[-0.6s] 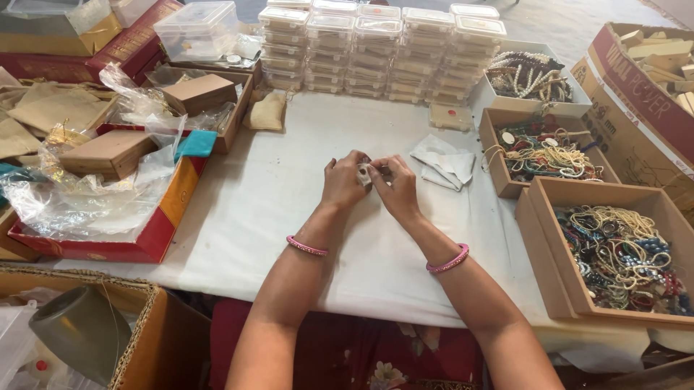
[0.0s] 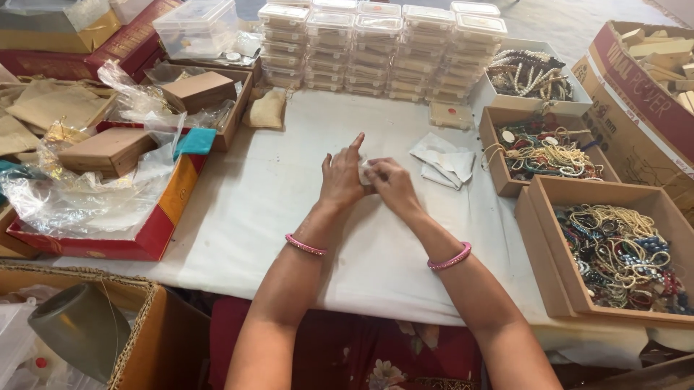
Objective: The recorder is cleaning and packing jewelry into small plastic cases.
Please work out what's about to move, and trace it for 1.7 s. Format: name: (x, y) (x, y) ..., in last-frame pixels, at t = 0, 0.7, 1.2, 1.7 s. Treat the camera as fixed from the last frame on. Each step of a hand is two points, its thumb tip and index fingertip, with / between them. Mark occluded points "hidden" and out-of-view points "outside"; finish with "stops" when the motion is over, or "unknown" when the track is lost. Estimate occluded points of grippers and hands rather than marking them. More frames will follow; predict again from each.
small clear plastic bag with jewelry: (365, 173) (407, 150) (358, 194) (366, 197)
white cleaning cloth: (442, 160) (442, 160) (428, 157) (371, 172)
right hand: (369, 173)/(368, 171) (403, 158)/(403, 154) (426, 174)/(420, 167) (382, 190)/(369, 184)

